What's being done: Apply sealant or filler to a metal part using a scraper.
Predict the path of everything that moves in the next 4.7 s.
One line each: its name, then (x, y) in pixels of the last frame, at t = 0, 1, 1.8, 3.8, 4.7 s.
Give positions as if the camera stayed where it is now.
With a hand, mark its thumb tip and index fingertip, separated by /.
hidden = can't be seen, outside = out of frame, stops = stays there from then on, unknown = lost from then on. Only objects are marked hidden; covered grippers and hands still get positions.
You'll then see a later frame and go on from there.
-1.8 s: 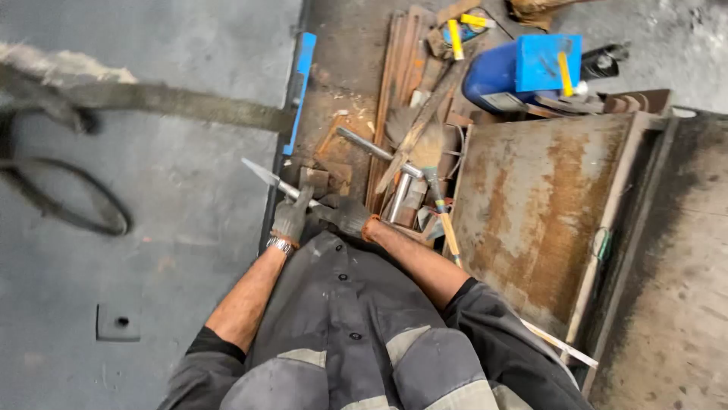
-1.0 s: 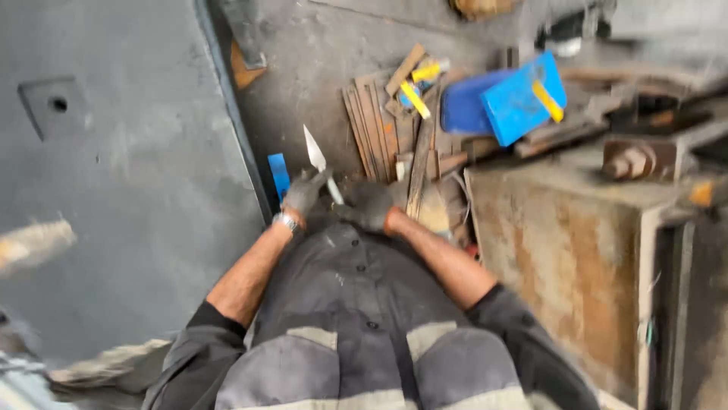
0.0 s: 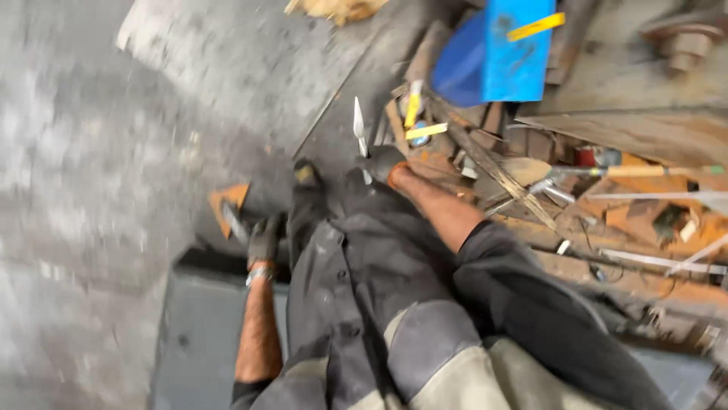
pointed metal scraper: (362, 139) (500, 305) hidden hidden hidden
blue mixing board: (518, 46) (518, 46) (518, 46) (456, 140) (451, 136)
plain yellow scraper strip: (536, 27) (536, 27) (536, 27) hidden (440, 189)
left hand: (275, 225)/(279, 214) (410, 166)/(394, 164) (366, 57)/(338, 47) (500, 122)/(490, 108) (501, 119)/(487, 102)
right hand: (355, 162)/(371, 169) (512, 312)/(503, 302) (491, 328)/(480, 328) unknown

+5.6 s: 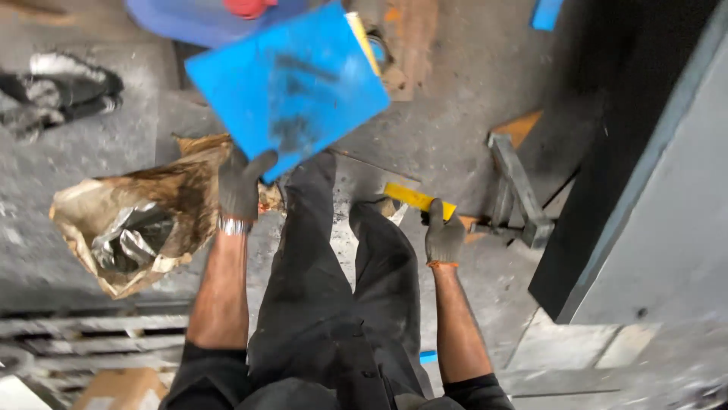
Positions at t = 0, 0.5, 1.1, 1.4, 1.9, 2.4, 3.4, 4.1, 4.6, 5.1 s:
blue mixing board: (289, 89) (416, 184) (467, 221) (514, 238) (542, 196) (555, 209) (608, 249) stops
plain yellow scraper strip: (419, 200) (476, 222) (444, 218) (485, 276) (568, 273) (579, 267) (586, 291) stops
grey-tipped yellow scraper strip: (294, 114) (294, 114) (294, 114) (294, 114) (294, 114) (294, 114) (294, 114) (318, 108) (322, 121) (326, 113)
white-tipped yellow scraper strip: (364, 43) (364, 43) (364, 43) (364, 43) (364, 43) (364, 43) (364, 43) (333, 44) (328, 56) (375, 70)
blue tin of grey filler: (293, 106) (293, 106) (293, 106) (293, 106) (293, 106) (293, 106) (293, 106) (317, 101) (320, 112) (319, 102)
round tin lid: (299, 103) (299, 103) (299, 103) (299, 103) (299, 103) (299, 103) (299, 103) (322, 112) (326, 124) (325, 118)
left hand: (272, 154)/(267, 152) (408, 227)/(406, 219) (467, 259)/(456, 239) (504, 256)/(496, 229) (559, 193)/(552, 175) (567, 190)/(567, 173) (358, 207)/(348, 208) (321, 137)/(317, 102) (324, 144)/(320, 110) (325, 142)/(321, 100)
right hand: (437, 200)/(430, 206) (482, 249)/(471, 250) (439, 250)/(439, 257) (472, 289)/(464, 300) (546, 272)/(538, 284) (560, 271)/(547, 278) (555, 267)/(559, 276) (338, 106)/(349, 95) (335, 111)/(347, 107) (379, 131)/(379, 134)

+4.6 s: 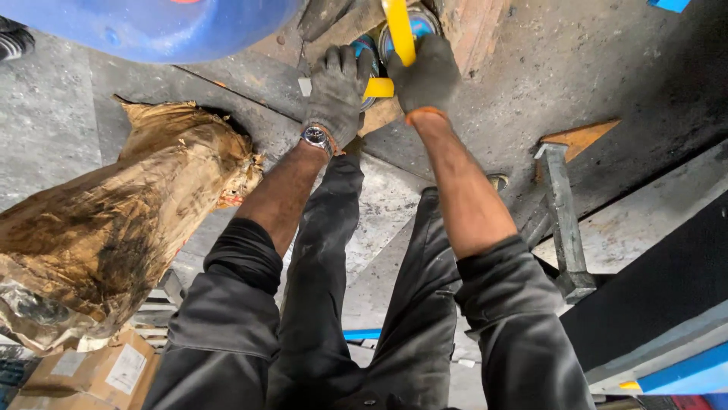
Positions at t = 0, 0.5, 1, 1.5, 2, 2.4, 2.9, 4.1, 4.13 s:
grey-tipped yellow scraper strip: (358, 88) (373, 115) outside outside outside outside stops
white-tipped yellow scraper strip: (399, 28) (525, 145) outside outside outside outside (479, 351) (489, 329) (488, 332)
blue tin of grey filler: (359, 71) (360, 83) (620, 379) outside outside (686, 269) stops
yellow tin with blue lid: (409, 34) (409, 34) (409, 34) (409, 34) (409, 34) (409, 34) (409, 34) (330, 19) (321, 23)
round tin lid: (365, 93) (356, 101) (488, 264) outside outside (683, 283) stops
left hand: (356, 110)/(365, 46) (353, 138)/(364, 54) (503, 332)/(589, 293) outside outside (558, 272)/(584, 246) (338, 115)/(315, 50) (337, 80)/outside (331, 86)/outside
right hand: (393, 50)/(418, 46) (459, 127)/(458, 126) (506, 240)/(501, 236) (536, 263)/(524, 254) (584, 298)/(564, 264) (548, 296)/(526, 264) (461, 308)/(440, 299) (461, 281)/(443, 264) (461, 282)/(442, 265)

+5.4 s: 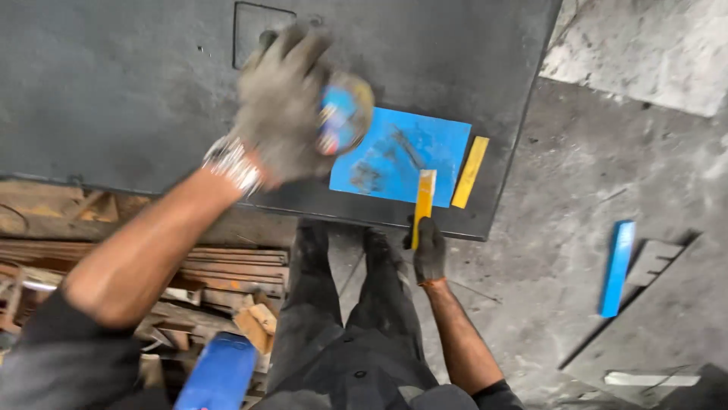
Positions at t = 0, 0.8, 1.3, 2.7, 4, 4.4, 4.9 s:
grey-tipped yellow scraper strip: (252, 105) (252, 105) (290, 162) (310, 105) (321, 157) (294, 152) (279, 161)
white-tipped yellow scraper strip: (423, 207) (404, 43) (266, 78) stops
blue tin of grey filler: (292, 156) (292, 156) (292, 156) (259, 154) (267, 149) (285, 153) (275, 151)
yellow tin with blue lid: (339, 114) (377, 83) stops
round tin lid: (291, 165) (291, 165) (291, 165) (244, 147) (160, 156) stops
left hand: (337, 142)/(323, 72) (307, 102)/(283, 54) (228, 166)/(216, 146) (272, 171)/(239, 138) (282, 180)/(217, 133) (288, 175)/(249, 128) (287, 173)/(239, 127)
right hand: (424, 220)/(407, 221) (404, 97)/(424, 88) (323, 146)/(311, 122) (299, 146)/(297, 140) (325, 172)/(330, 166) (279, 160)/(281, 145) (273, 171)/(276, 154)

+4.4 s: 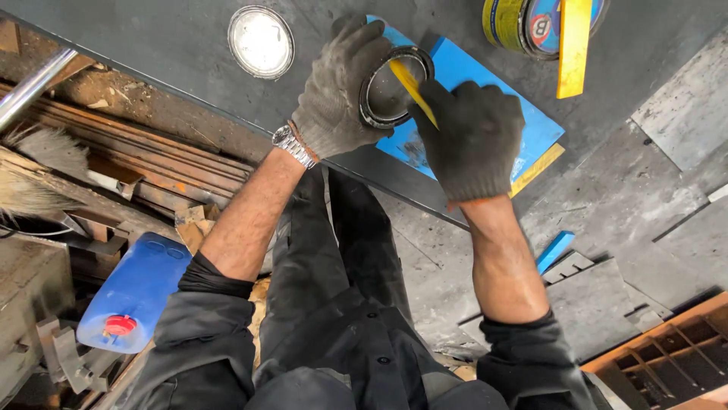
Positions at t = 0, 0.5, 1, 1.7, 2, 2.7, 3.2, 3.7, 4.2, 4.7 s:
grey-tipped yellow scraper strip: (413, 91) (391, 92) (396, 80) (398, 129) (372, 134) (374, 126) (388, 138) (368, 139) (380, 145) (362, 145)
blue tin of grey filler: (396, 83) (384, 75) (384, 78) (384, 100) (384, 109) (393, 115) (384, 118) (378, 119) stops
left hand: (392, 119)/(389, 40) (392, 115)/(372, 29) (395, 111)/(380, 33) (384, 138)/(372, 53) (386, 140)/(382, 59) (391, 136)/(388, 74) (387, 149)/(380, 72) (381, 130)/(370, 75) (386, 135)/(371, 76) (382, 142)/(370, 80)
right hand: (412, 109)/(425, 92) (395, 120)/(410, 100) (388, 82)/(391, 63) (401, 141)/(421, 136) (375, 149)/(395, 147) (375, 153)/(379, 151) (382, 147)/(400, 150) (357, 158)/(363, 164) (371, 159)/(386, 162) (369, 165)/(376, 169)

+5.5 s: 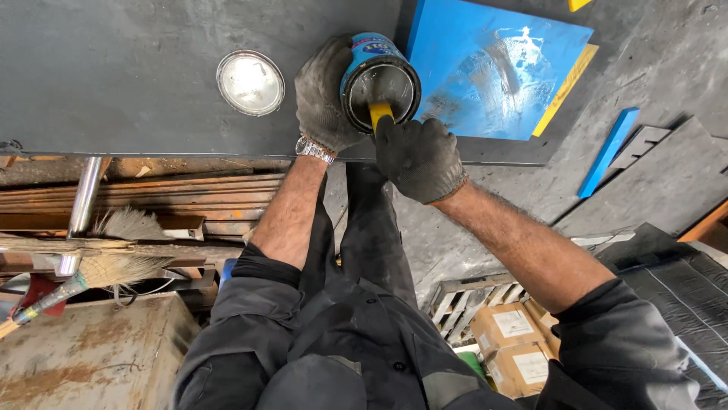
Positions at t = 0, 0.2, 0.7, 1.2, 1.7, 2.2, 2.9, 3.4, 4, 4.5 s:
grey-tipped yellow scraper strip: (380, 115) (381, 113) (380, 114) (380, 117) (410, 107) (386, 123) (381, 109) (406, 100) (400, 110) (394, 119)
right hand: (383, 136)/(393, 136) (386, 135)/(394, 128) (389, 138)/(390, 116) (387, 134)/(387, 107) (404, 116)/(416, 99) (392, 134)/(404, 137) (391, 135)/(392, 110) (414, 120)/(427, 117) (409, 100)/(434, 135) (403, 113)/(397, 145)

